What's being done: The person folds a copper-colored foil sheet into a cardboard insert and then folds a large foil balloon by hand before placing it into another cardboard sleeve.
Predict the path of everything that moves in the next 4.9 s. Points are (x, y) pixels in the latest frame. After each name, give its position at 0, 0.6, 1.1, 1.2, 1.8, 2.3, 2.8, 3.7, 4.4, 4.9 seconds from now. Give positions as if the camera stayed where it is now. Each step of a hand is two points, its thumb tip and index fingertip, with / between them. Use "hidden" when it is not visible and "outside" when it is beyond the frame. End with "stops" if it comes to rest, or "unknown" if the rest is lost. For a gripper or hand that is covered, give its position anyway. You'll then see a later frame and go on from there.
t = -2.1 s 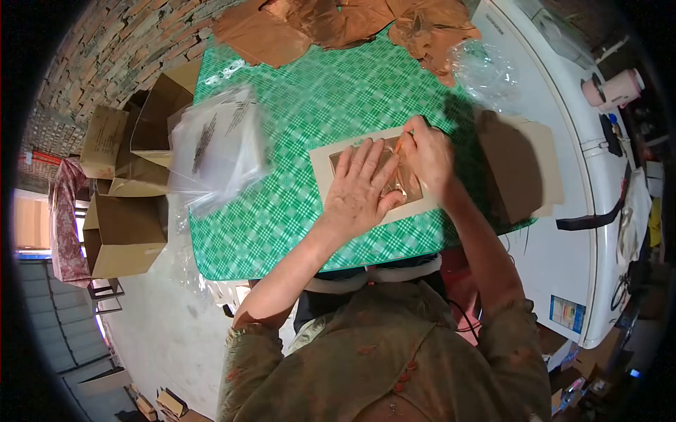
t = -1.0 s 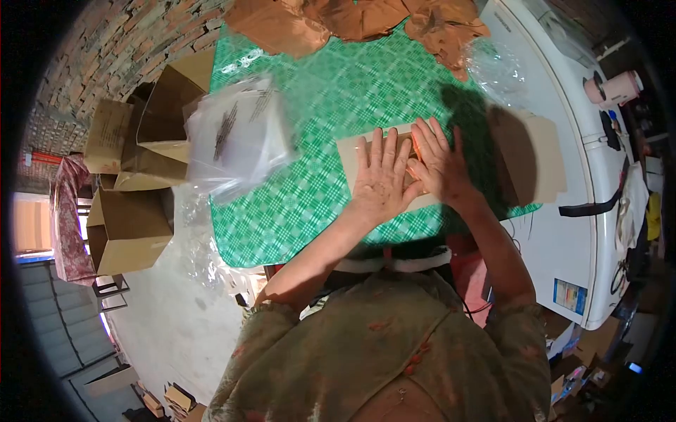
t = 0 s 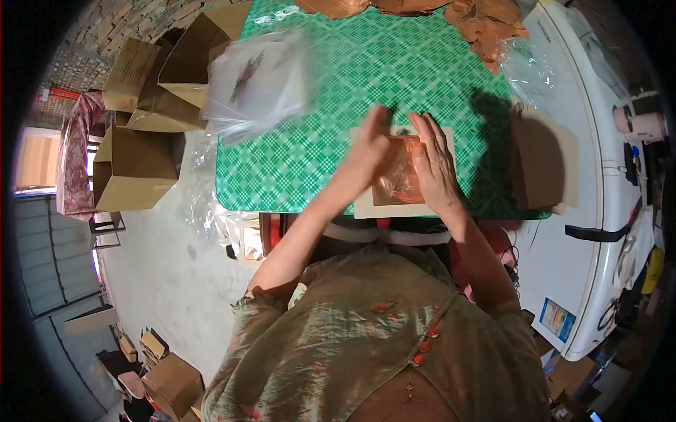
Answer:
folded copper foil balloon: (399, 171) (404, 178) (416, 169) (418, 171) (416, 192) (421, 194) (424, 208) (416, 187) (428, 181) (455, 190)
beige cardboard insert with hang slot: (402, 173) (402, 175) (409, 172) (411, 174) (404, 197) (409, 200) (407, 201) (414, 190) (425, 184) (453, 192)
clear plastic bag with printed warning: (258, 81) (258, 81) (258, 81) (258, 81) (258, 81) (258, 81) (258, 81) (261, 79) (263, 75) (344, 70)
left hand: (389, 141)/(381, 107) (402, 169)/(404, 134) (409, 176)/(406, 133) (410, 177)/(407, 133) (409, 205)/(397, 161) (414, 210)/(417, 163) (419, 212)/(435, 177) (277, 87)/(267, 77) (279, 81)/(271, 84) (349, 127)/(345, 117)
right hand: (414, 147)/(414, 116) (407, 149)/(412, 120) (464, 125)/(446, 107) (469, 126)/(451, 106) (410, 243)/(407, 228) (400, 237)/(413, 216) (408, 230)/(409, 206) (430, 204)/(431, 194) (444, 197)/(445, 185) (458, 224)/(465, 200)

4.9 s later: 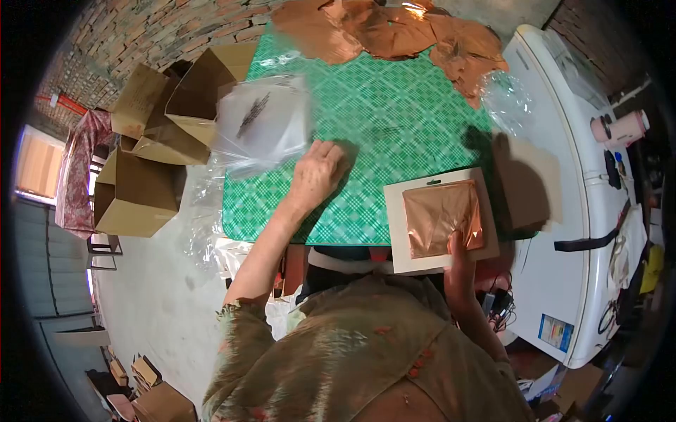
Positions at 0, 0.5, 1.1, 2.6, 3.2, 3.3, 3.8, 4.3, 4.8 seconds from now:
folded copper foil balloon: (443, 218) (447, 228) (447, 230) (472, 216) (452, 210) (435, 218) (433, 222) (434, 220) (429, 223)
beige cardboard insert with hang slot: (440, 220) (445, 230) (445, 232) (470, 218) (452, 210) (434, 219) (433, 223) (433, 221) (428, 224)
clear plastic bag with printed warning: (340, 114) (384, 117) (389, 111) (397, 121) (400, 123) (401, 124) (400, 129) stops
left hand: (346, 166)/(342, 157) (410, 172)/(421, 154) (408, 164)/(409, 145) (415, 170)/(405, 166) (418, 169)/(411, 167) (419, 171)/(410, 170) (420, 180)/(407, 179) (418, 185)/(408, 181) (416, 190)/(402, 185)
right hand: (447, 249)/(452, 227) (453, 249)/(458, 234) (454, 253)/(457, 239) (482, 236)/(472, 225) (463, 223)/(468, 209) (452, 226)/(453, 212) (451, 227)/(441, 221) (453, 222)/(442, 222) (446, 228)/(438, 218)

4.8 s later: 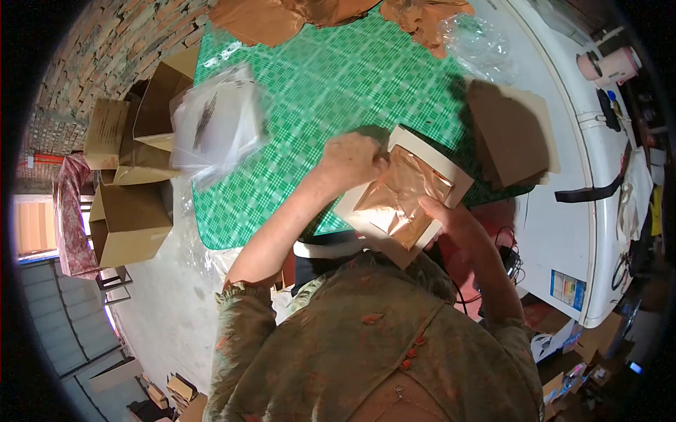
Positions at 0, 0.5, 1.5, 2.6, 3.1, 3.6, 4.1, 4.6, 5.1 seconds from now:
folded copper foil balloon: (405, 196) (389, 199) (373, 198) (349, 202) (334, 210) (338, 210) (339, 207) (346, 217) (352, 240)
beige cardboard insert with hang slot: (404, 197) (389, 199) (372, 197) (349, 204) (334, 211) (338, 212) (339, 210) (346, 219) (351, 242)
clear plastic bag with printed warning: (346, 100) (336, 107) (333, 115) (322, 138) (310, 137) (317, 134) (315, 143) (324, 158) (339, 176)
left hand: (385, 160)/(370, 158) (381, 168)/(368, 164) (368, 160)/(359, 150) (317, 219)/(320, 209) (300, 225)/(298, 217) (301, 223)/(300, 217) (302, 221)/(305, 214) (314, 232)/(312, 216) (316, 247)/(319, 233)
right hand: (423, 199)/(415, 188) (408, 205)/(406, 180) (384, 204)/(377, 186) (365, 228)/(351, 232) (493, 54)/(489, 55) (490, 50)/(490, 52) (431, 157)/(427, 142) (384, 194)/(392, 185) (420, 221)/(417, 218)

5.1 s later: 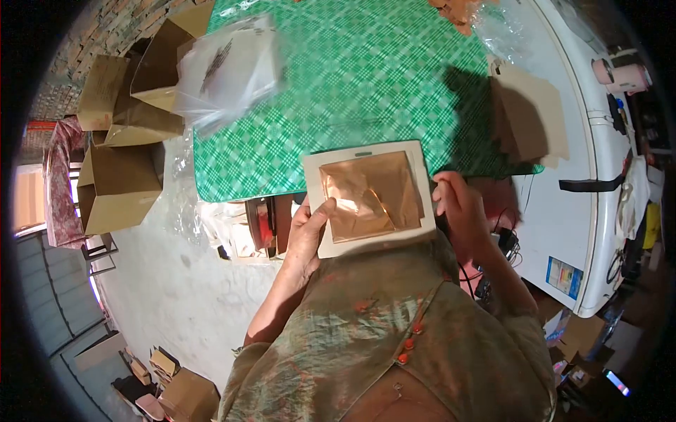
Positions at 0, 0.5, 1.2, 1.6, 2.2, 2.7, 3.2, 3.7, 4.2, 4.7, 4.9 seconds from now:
folded copper foil balloon: (370, 196) (383, 215) (383, 212) (378, 209) (378, 214) (376, 219) (371, 188) (372, 182) (376, 210) stops
beige cardboard insert with hang slot: (369, 198) (380, 216) (379, 214) (375, 209) (376, 213) (370, 211) (366, 182) (368, 179) (373, 204) stops
clear plastic bag with printed warning: (362, 127) (376, 154) (374, 154) (365, 155) (372, 168) (368, 189) (365, 167) (367, 166) (371, 196) (369, 201) (370, 203)
left hand: (331, 200)/(334, 187) (320, 217)/(329, 203) (319, 221)/(328, 206) (323, 219)/(330, 208) (329, 224)/(334, 202) (330, 258)/(339, 239) (345, 235)/(332, 201) (327, 209)/(328, 193) (335, 240)/(332, 209) (333, 251)/(338, 243) (331, 254)/(336, 226)
right hand: (442, 182)/(438, 180) (432, 210)/(419, 205) (433, 205)/(423, 197) (432, 200)/(418, 193) (426, 206)/(418, 207) (425, 223)/(426, 235) (413, 212)/(415, 197) (417, 203)/(415, 210) (425, 220)/(414, 206) (424, 229)/(420, 230) (423, 223)/(420, 228)

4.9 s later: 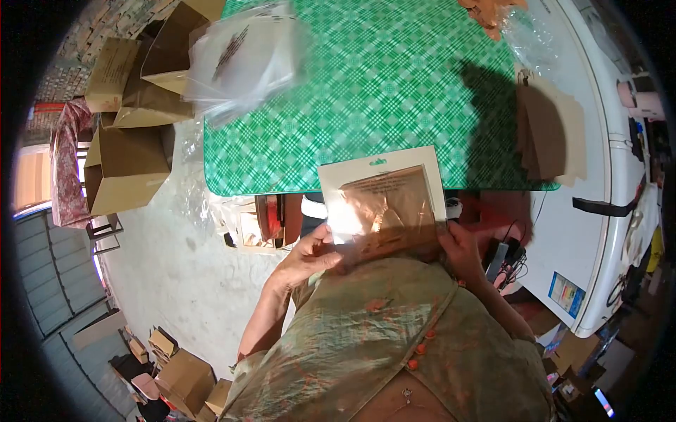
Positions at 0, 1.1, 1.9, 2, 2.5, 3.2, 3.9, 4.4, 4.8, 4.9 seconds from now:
folded copper foil balloon: (387, 212) (389, 172) (388, 121) (400, 91) stops
beige cardboard insert with hang slot: (383, 206) (387, 166) (388, 118) (397, 91) stops
clear plastic bag with printed warning: (383, 206) (387, 168) (388, 120) (398, 91) stops
left hand: (341, 258)/(348, 229) (354, 220)/(350, 194) (344, 160)/(355, 174) (344, 170)/(348, 179) (390, 136)/(396, 111) (403, 133)/(422, 104) (401, 129)/(417, 104) (401, 128)/(410, 107) (402, 128)/(412, 106) (407, 126)/(414, 102)
right hand: (436, 232)/(432, 236) (433, 209)/(431, 200) (436, 167)/(437, 164) (450, 164)/(464, 146) (388, 194)/(396, 151) (383, 189)/(395, 153) stops

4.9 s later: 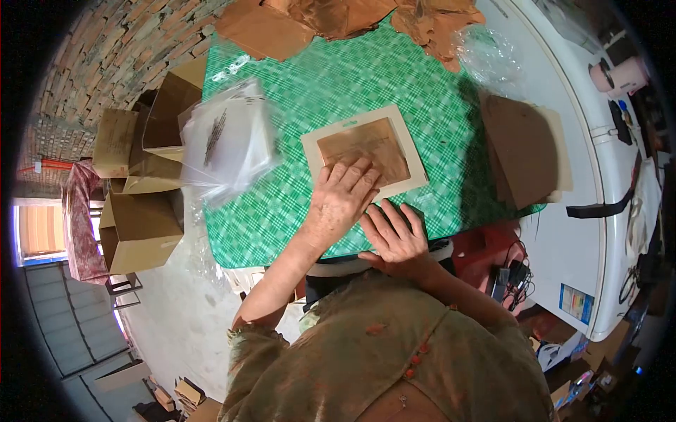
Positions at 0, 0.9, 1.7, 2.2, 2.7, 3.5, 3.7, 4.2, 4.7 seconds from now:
folded copper foil balloon: (365, 151) (365, 151) (365, 151) (365, 151) (365, 151) (365, 151) (365, 151) (363, 189) (362, 202)
beige cardboard insert with hang slot: (364, 151) (364, 151) (364, 151) (364, 151) (364, 151) (364, 151) (364, 151) (362, 190) (361, 204)
clear plastic bag with printed warning: (364, 151) (364, 151) (364, 151) (364, 151) (364, 151) (364, 151) (364, 151) (362, 190) (362, 204)
left hand: (373, 192)/(375, 170) (396, 179)/(401, 144) (398, 182)/(402, 147) (396, 180)/(400, 146) (397, 181)/(401, 147) (397, 182)/(400, 143) (395, 201)/(396, 158) (347, 272)/(351, 242) (335, 262)/(335, 255)
right hand: (360, 251)/(367, 216) (362, 250)/(367, 218) (435, 208)/(428, 192) (443, 213)/(435, 201) (432, 200)/(433, 195) (419, 312)/(415, 291) (440, 255)/(450, 219) (434, 253)/(422, 222) (423, 239)/(424, 235)

